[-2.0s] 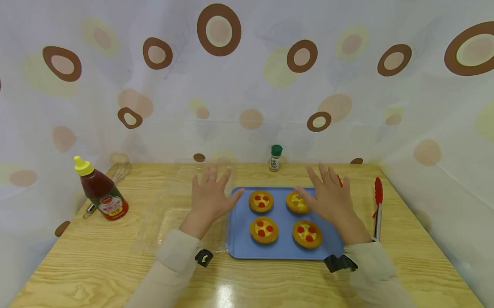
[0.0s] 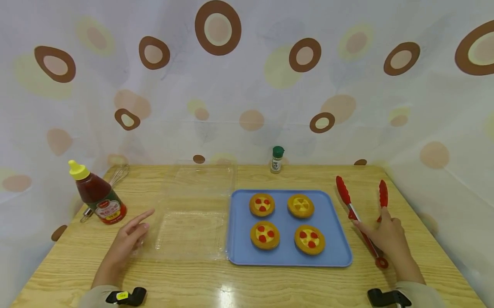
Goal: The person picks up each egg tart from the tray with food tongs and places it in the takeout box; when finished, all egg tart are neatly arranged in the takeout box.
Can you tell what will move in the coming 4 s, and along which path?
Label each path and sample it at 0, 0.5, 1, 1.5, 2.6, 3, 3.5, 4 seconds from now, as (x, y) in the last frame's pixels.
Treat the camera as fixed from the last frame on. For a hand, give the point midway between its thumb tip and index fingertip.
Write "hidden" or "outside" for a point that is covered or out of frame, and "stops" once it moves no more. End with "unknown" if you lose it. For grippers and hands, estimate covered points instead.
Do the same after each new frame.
red-tipped food tongs: (367, 217) (363, 217) (362, 218) (361, 208) (306, 219) (291, 212) (282, 209) (281, 210)
right hand: (370, 212) (369, 210) (366, 212) (369, 205) (333, 209) (312, 207) (303, 205) (301, 206)

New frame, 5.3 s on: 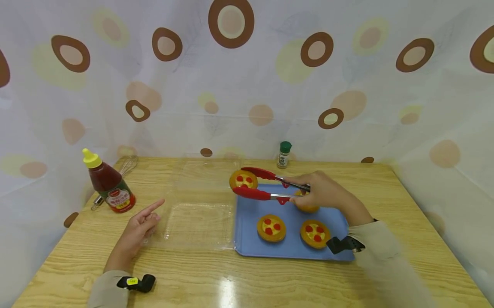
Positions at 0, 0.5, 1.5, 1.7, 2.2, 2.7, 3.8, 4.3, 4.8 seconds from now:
red-tipped food tongs: (278, 187) (241, 193) (211, 207) (211, 207) (209, 211) (210, 209) (268, 199) (304, 199) (327, 207)
egg tart with red topping: (243, 181) (207, 191) (184, 207) stops
right hand: (291, 189) (256, 193) (224, 205) (223, 205) (222, 207) (226, 206) (280, 200) (315, 201) (338, 208)

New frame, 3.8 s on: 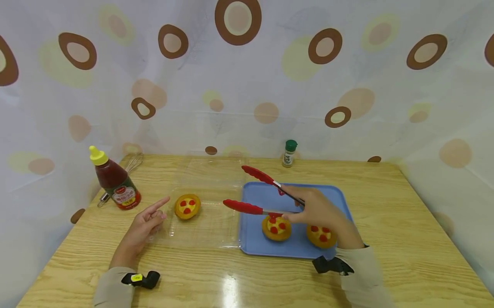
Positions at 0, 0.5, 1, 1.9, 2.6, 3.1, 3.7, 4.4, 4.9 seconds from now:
red-tipped food tongs: (273, 198) (310, 199) (333, 207) (342, 211) (342, 211) (342, 211) (332, 209) (288, 206) (254, 208)
egg tart with yellow topping: (312, 201) (312, 201) (312, 201) (312, 201) (313, 199) (314, 198) (300, 196) (255, 201) (224, 206)
right hand: (286, 199) (321, 201) (345, 208) (353, 212) (353, 212) (355, 212) (343, 213) (302, 207) (269, 207)

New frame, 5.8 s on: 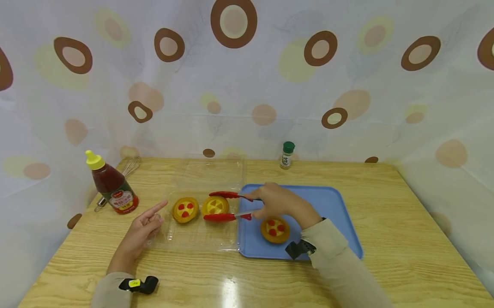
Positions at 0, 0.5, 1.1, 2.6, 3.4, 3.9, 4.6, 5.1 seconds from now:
red-tipped food tongs: (240, 206) (238, 205) (240, 206) (296, 218) (308, 228) (308, 229) (308, 229) (308, 223)
right hand: (253, 205) (249, 203) (253, 204) (309, 217) (321, 226) (320, 226) (320, 227) (321, 222)

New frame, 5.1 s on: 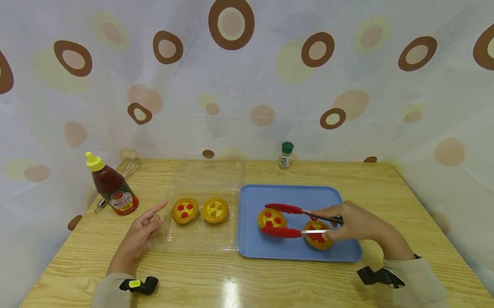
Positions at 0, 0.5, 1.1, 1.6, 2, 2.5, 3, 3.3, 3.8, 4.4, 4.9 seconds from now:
red-tipped food tongs: (306, 222) (289, 213) (248, 216) (226, 219) (215, 222) (210, 225) (209, 223) (207, 223) (212, 222) (233, 228) (276, 221)
egg tart with red topping: (272, 222) (252, 212) (212, 218) (192, 224) (184, 228) (182, 231) stops
right hand: (320, 221) (303, 212) (263, 214) (241, 215) (230, 217) (224, 220) (223, 220) (223, 219) (229, 218) (250, 223) (290, 219)

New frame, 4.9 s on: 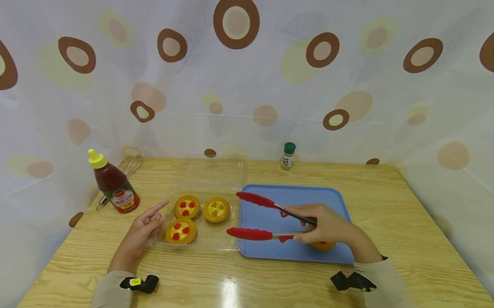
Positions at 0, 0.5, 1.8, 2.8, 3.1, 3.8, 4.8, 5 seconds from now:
red-tipped food tongs: (278, 222) (327, 227) (353, 243) (307, 217) (284, 214) (250, 221) (243, 223) (243, 224)
egg tart with red topping: (323, 244) (323, 244) (322, 234) (272, 215) (249, 217) (218, 227) (215, 230) (214, 231)
right hand: (292, 220) (339, 228) (366, 243) (320, 218) (298, 214) (263, 217) (256, 220) (256, 220)

